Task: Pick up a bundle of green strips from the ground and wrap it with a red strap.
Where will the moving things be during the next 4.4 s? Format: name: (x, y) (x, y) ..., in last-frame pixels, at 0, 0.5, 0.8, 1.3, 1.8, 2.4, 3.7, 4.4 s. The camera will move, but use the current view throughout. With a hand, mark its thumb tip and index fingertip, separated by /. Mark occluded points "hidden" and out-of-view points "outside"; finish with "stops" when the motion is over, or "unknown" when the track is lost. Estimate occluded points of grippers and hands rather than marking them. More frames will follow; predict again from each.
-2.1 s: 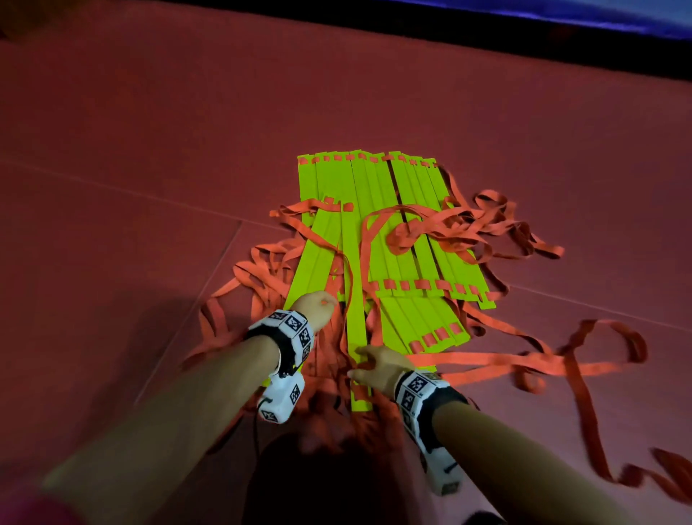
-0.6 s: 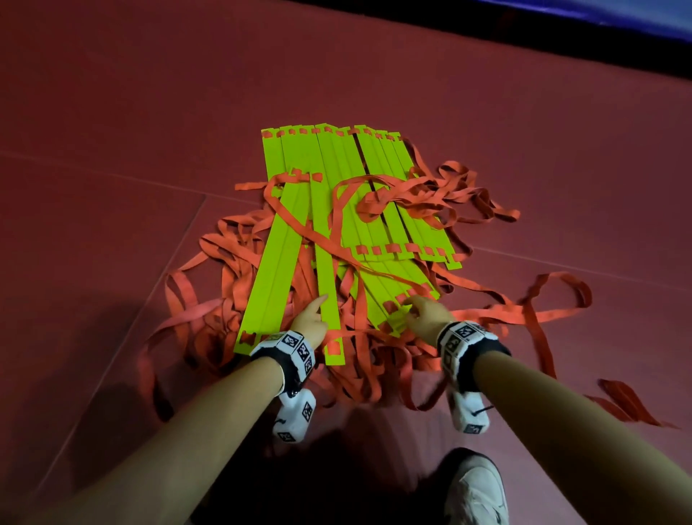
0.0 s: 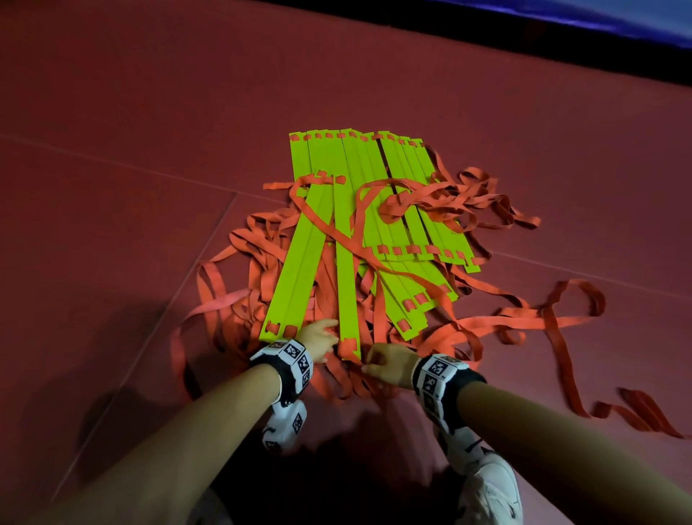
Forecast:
bundle of green strips: (305, 258) (306, 263) (305, 265) (312, 262) (327, 263) (324, 265) (322, 270) (311, 266)
red strap: (373, 357) (421, 316) (426, 328) (441, 330) (443, 325) (435, 334) (351, 231) (386, 209)
left hand: (332, 338)/(336, 322) (332, 335)/(339, 329) (379, 322)/(382, 294) (419, 340)/(411, 324) (384, 342)/(373, 324) (364, 345)/(351, 322) (313, 269)/(301, 255) (283, 273)/(286, 247)
right hand: (363, 368)/(368, 369) (443, 315)/(434, 321) (438, 325)/(438, 337) (459, 328)/(458, 330) (486, 319)/(482, 323) (483, 333)/(478, 330) (363, 249)/(366, 232) (428, 223)/(422, 230)

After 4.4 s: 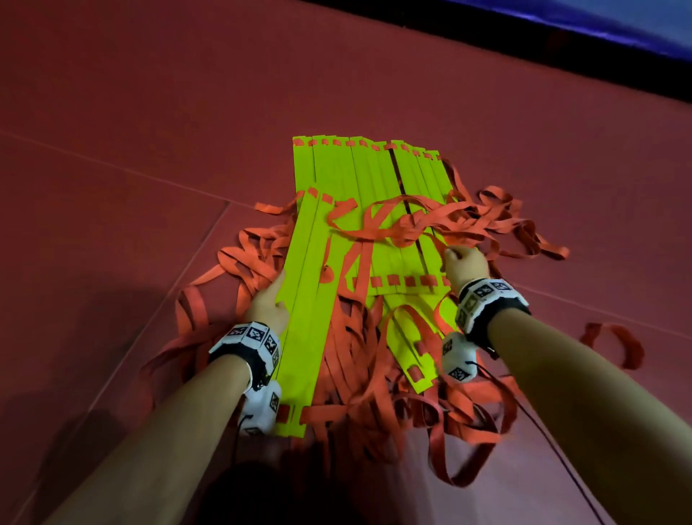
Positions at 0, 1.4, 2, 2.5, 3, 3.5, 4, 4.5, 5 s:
bundle of green strips: (309, 298) (294, 331) (292, 339) (301, 334) (288, 345) (286, 352) (293, 342) (337, 223) (387, 139)
red strap: (400, 233) (367, 244) (385, 239) (390, 260) (358, 289) (361, 272) (361, 272) (409, 168) (459, 336)
left hand: (276, 303)/(281, 271) (339, 259)/(336, 235) (332, 258)/(336, 233) (336, 257)/(333, 235) (251, 298)/(254, 279) (239, 373)/(258, 351) (259, 372)/(266, 332) (290, 267)/(296, 199) (405, 123)/(346, 144)
right hand: (448, 253)/(440, 260) (385, 253)/(382, 254) (408, 238)/(400, 236) (415, 266)/(408, 266) (343, 330)/(336, 328) (282, 403)/(288, 384) (295, 388)/(294, 374) (364, 261)/(364, 235) (429, 173)/(410, 133)

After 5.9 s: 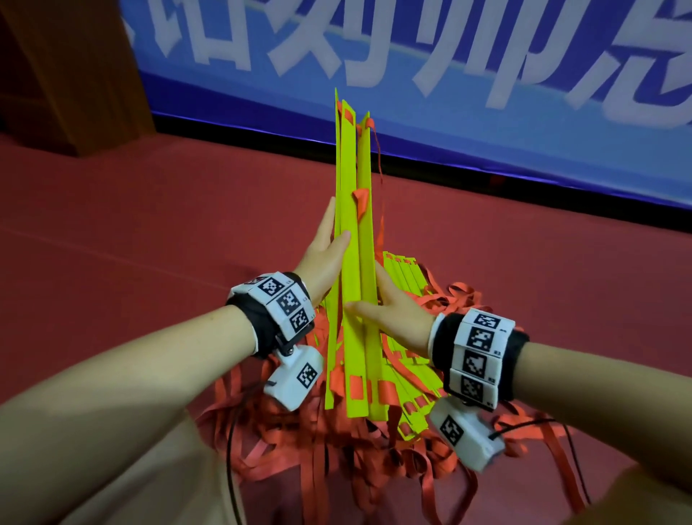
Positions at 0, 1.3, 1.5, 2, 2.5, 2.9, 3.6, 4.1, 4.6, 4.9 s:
bundle of green strips: (355, 254) (341, 238) (347, 241) (334, 231) (330, 230) (323, 236) (284, 220) (280, 221) (310, 207) (376, 252)
red strap: (389, 395) (420, 396) (417, 393) (404, 389) (384, 393) (390, 382) (370, 376) (372, 373) (336, 380) (488, 202)
left hand: (346, 230)/(334, 196) (321, 255)/(308, 195) (328, 255)/(315, 196) (334, 236)/(295, 177) (325, 209)/(313, 180) (320, 210)/(299, 184) (306, 217)/(268, 173) (297, 217)/(260, 176) (320, 243)/(298, 180) (348, 292)/(373, 229)
right hand: (339, 305)/(355, 254) (384, 291)/(367, 271) (375, 292)/(355, 270) (356, 285)/(345, 254) (331, 316)/(341, 245) (334, 306)/(336, 248) (343, 338)/(339, 327) (362, 336)/(353, 316) (389, 297)/(383, 268) (466, 215)/(482, 204)

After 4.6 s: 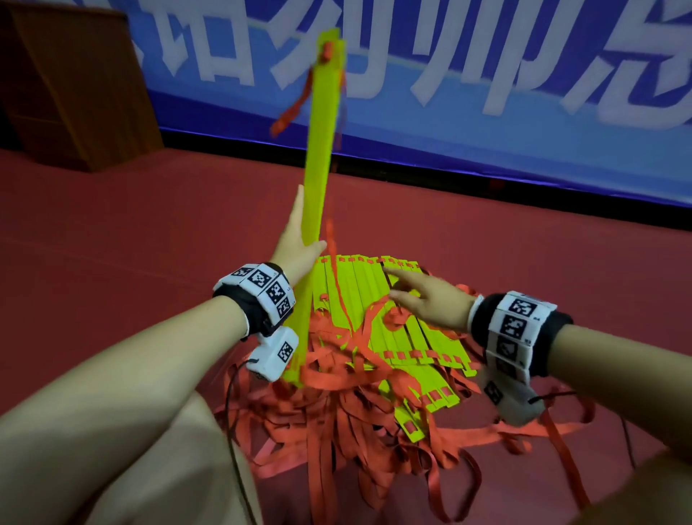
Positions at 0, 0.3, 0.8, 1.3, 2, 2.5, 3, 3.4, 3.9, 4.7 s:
bundle of green strips: (313, 211) (375, 252) (378, 259) (357, 263) (297, 233) (298, 224) (287, 210) (295, 205) (272, 211) (277, 234)
red strap: (341, 377) (484, 204) (472, 250) (431, 226) (345, 304) (347, 300) (343, 286) (339, 292) (353, 295) (346, 293)
left hand: (323, 245)/(300, 187) (350, 291)/(372, 231) (375, 277)/(378, 239) (370, 271)/(352, 226) (293, 199)/(263, 183) (297, 221)/(275, 189) (279, 205)/(247, 173) (299, 195)/(260, 153) (294, 212)/(260, 159) (269, 211)/(238, 161)
right hand: (389, 294)/(382, 267) (460, 216)/(476, 204) (477, 195)/(491, 180) (428, 236)/(427, 224) (338, 364)/(348, 360) (350, 352)/(376, 347) (340, 341)/(339, 292) (339, 341)/(353, 344) (357, 344)/(348, 332) (365, 324)/(351, 326)

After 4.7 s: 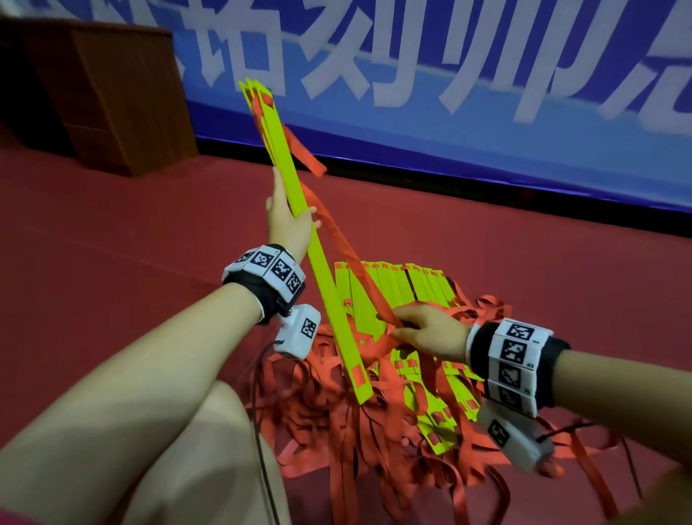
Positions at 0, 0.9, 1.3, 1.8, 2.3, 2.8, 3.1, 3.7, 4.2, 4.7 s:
bundle of green strips: (310, 238) (354, 227) (390, 194) (428, 154) (394, 158) (384, 151) (395, 152) (392, 147) (386, 158) (367, 159)
red strap: (376, 298) (411, 366) (430, 334) (429, 303) (442, 223) (428, 232) (427, 232) (417, 238) (405, 249) (414, 228)
left hand: (304, 215)/(277, 168) (345, 196)/(339, 173) (355, 238)/(353, 225) (426, 287)/(410, 240) (365, 269)/(363, 209) (359, 228)/(360, 207) (359, 234)/(355, 204) (353, 229)/(356, 196) (363, 236)/(346, 198) (368, 247)/(356, 222)
right hand: (394, 329)/(380, 331) (361, 328)/(363, 336) (395, 260)/(386, 260) (407, 238)/(396, 237) (431, 243)/(421, 230) (419, 249)/(416, 256) (414, 254)/(408, 244) (406, 251)/(396, 257) (396, 281)/(388, 270) (405, 243)/(393, 246)

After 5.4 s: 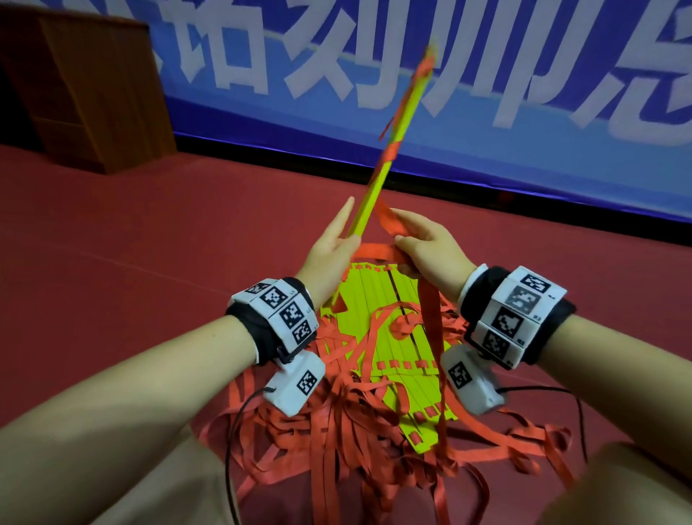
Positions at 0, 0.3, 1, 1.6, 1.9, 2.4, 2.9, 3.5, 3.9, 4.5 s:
bundle of green strips: (378, 182) (417, 180) (420, 143) (432, 157) (423, 153) (392, 137) (357, 138) (374, 140) (388, 187) (432, 213)
red strap: (395, 225) (403, 247) (406, 220) (404, 229) (409, 241) (390, 216) (375, 222) (379, 219) (391, 224) (398, 248)
left hand: (354, 237)/(350, 197) (378, 262)/(366, 221) (365, 247)/(368, 223) (361, 239)/(356, 211) (392, 270)/(380, 233) (362, 249)/(364, 225) (331, 216)/(342, 238) (321, 211)/(338, 237) (360, 239)/(347, 218) (378, 248)/(384, 223)
right hand: (399, 238)/(384, 207) (393, 229)/(387, 239) (405, 218)/(396, 211) (400, 202)/(388, 206) (400, 222)/(397, 195) (385, 213)/(389, 215) (389, 225)/(393, 241) (388, 217)/(402, 231) (389, 207)/(383, 215) (395, 212)/(404, 235)

